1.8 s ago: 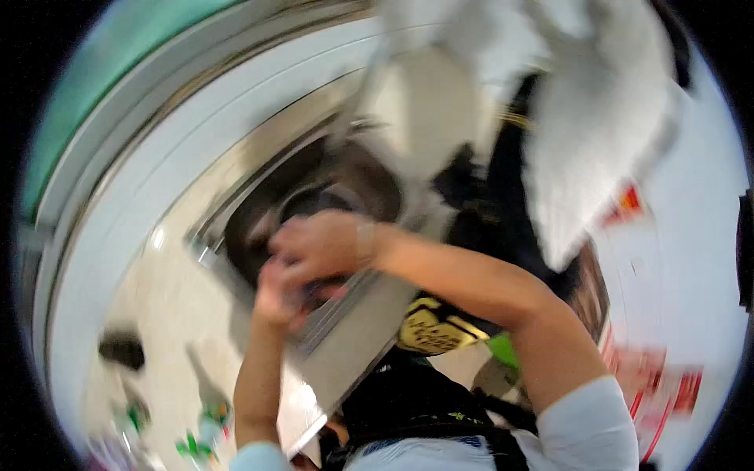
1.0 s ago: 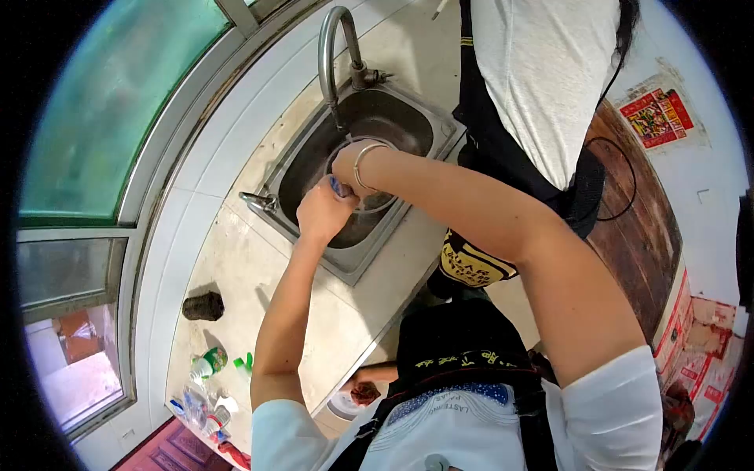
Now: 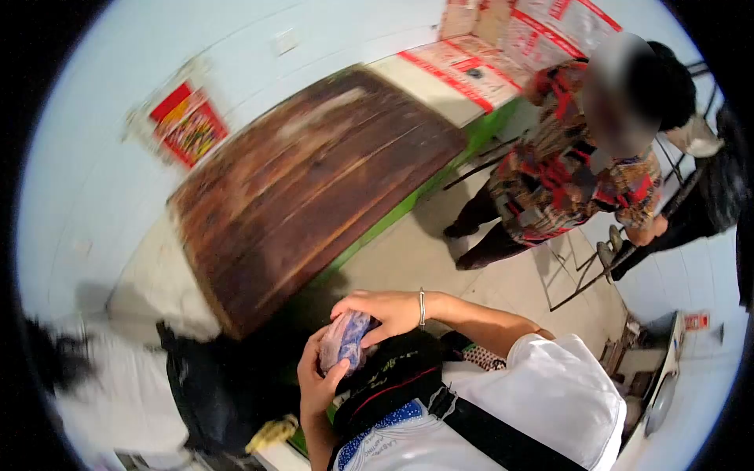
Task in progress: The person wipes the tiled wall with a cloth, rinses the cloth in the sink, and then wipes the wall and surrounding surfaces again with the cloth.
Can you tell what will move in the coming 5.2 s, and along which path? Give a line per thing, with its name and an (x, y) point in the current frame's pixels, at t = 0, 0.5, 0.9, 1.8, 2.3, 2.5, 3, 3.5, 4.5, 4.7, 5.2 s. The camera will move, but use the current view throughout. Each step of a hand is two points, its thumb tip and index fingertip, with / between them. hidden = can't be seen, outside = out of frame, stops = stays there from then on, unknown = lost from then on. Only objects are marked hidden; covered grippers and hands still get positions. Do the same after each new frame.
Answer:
blue and pink cloth: (346, 340) (453, 214) (467, 145) (493, 108) (498, 88) (478, 81) (457, 80) (398, 72) (441, 38) (449, 37) outside
left hand: (348, 356)/(336, 331) (440, 219)/(432, 211) (441, 151)/(437, 143) (489, 103)/(486, 102) (502, 89)/(500, 83) (485, 85)/(484, 80) (441, 92)/(438, 91) (397, 65)/(388, 68) (424, 48)/(420, 47) (422, 43)/(418, 41) (390, 3)/outside
right hand: (369, 345)/(339, 314) (476, 216)/(476, 199) (488, 145)/(488, 136) (530, 105)/(530, 94) (513, 102)/(514, 96) (496, 94)/(494, 93) (467, 64)/(462, 66) (412, 71)/(403, 79) (447, 35)/(436, 36) (457, 33)/(446, 33) outside

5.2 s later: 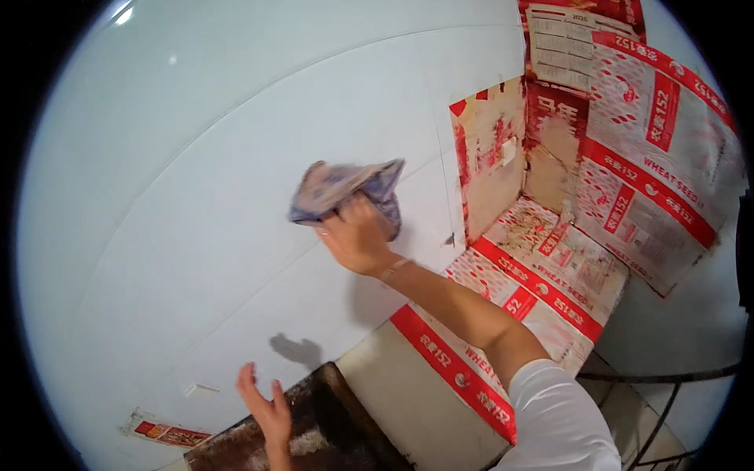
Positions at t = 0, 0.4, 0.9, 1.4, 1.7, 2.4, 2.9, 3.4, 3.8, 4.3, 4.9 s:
blue and pink cloth: (348, 194) (430, 63) (384, 48) (516, 122) (500, 87) (424, 173) (392, 307) (436, 158) (406, 232) (394, 309) (288, 251)
left hand: (272, 381)/(251, 363) (204, 274)/(188, 247) (212, 249)/(194, 223) (208, 249)/(193, 224) (209, 245)/(196, 220) (214, 247)/(204, 222) (272, 347)/(258, 323) (314, 425)/(295, 409) (324, 434)/(303, 418) (333, 463)/(310, 449) outside
right hand: (327, 231)/(324, 210) (413, 79)/(427, 56) (379, 74)/(371, 60) (506, 87)/(510, 86) (485, 84)/(487, 85) (438, 191)/(441, 179) (402, 294)/(391, 288) (422, 187)/(430, 168) (389, 250)/(389, 242) (397, 276)/(390, 277) (251, 255)/(246, 237)

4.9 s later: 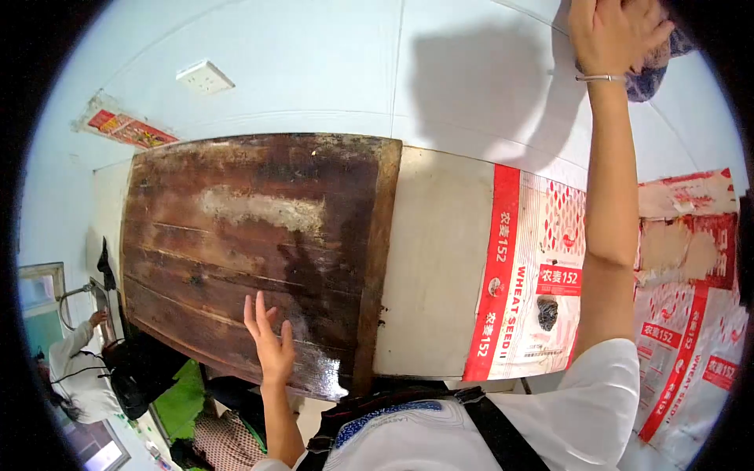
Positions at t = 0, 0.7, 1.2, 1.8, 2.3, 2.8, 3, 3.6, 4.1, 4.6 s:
blue and pink cloth: (646, 59) (402, 104) (408, 129) (413, 147) (422, 150) (538, 168) (419, 139) (570, 171) (594, 190) (461, 159)
right hand: outside (426, 116)/(412, 113) unknown

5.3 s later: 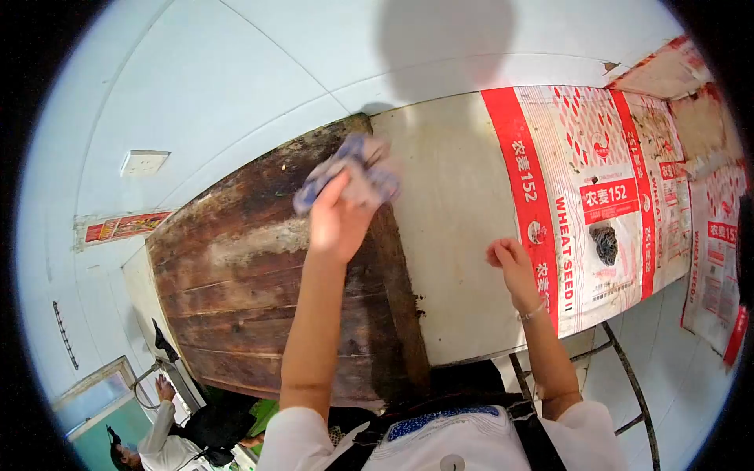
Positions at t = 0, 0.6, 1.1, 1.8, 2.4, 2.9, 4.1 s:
blue and pink cloth: (351, 174) (336, 120) (410, 114) (206, 156) outside (461, 50) hidden
left hand: (345, 168)/(360, 149) (297, 108)/(305, 109) (385, 112)/(389, 102) (208, 141)/(217, 140) outside (472, 54)/(485, 39) unknown
right hand: (495, 243)/(489, 244) (514, 260)/(508, 261) (532, 281)/(526, 281) (540, 291)/(533, 292) (551, 283)/(546, 282) (574, 285)/(571, 282) (562, 280)/(560, 282)

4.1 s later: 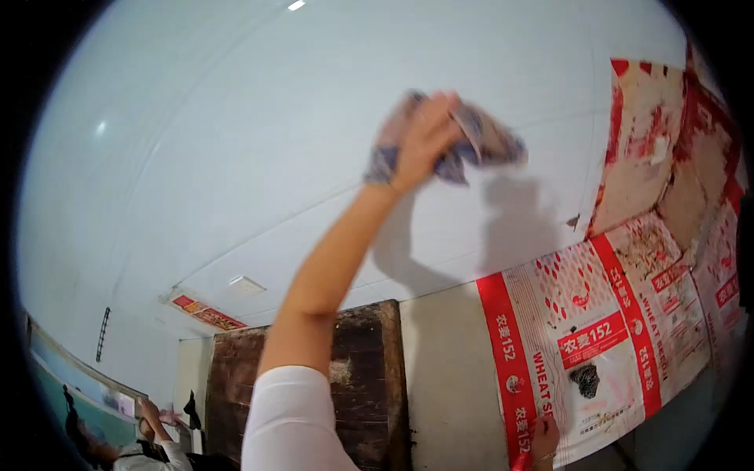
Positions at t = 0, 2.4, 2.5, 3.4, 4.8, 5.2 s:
blue and pink cloth: (448, 138) hidden outside (277, 249) (297, 301) (213, 236)

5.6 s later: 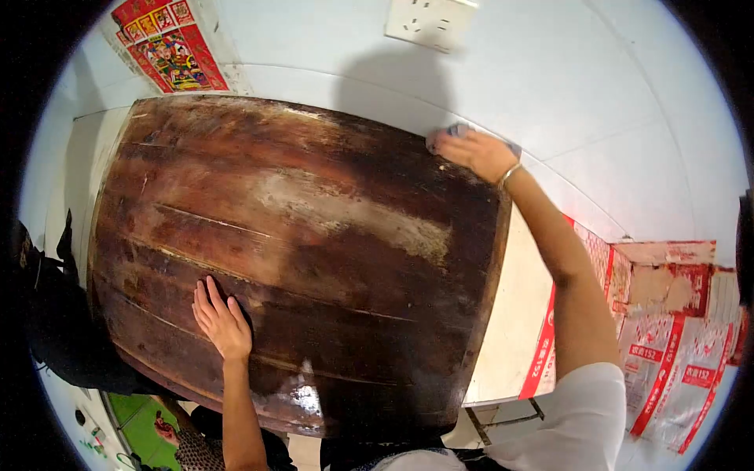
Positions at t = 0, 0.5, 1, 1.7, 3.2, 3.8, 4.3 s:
blue and pink cloth: (459, 138) (398, 69) (526, 170) (428, 71) outside hidden (311, 92)
right hand: (466, 152)/(441, 143) (407, 96)/(371, 82) (531, 183)/(515, 169) (426, 97)/(402, 74) outside unknown

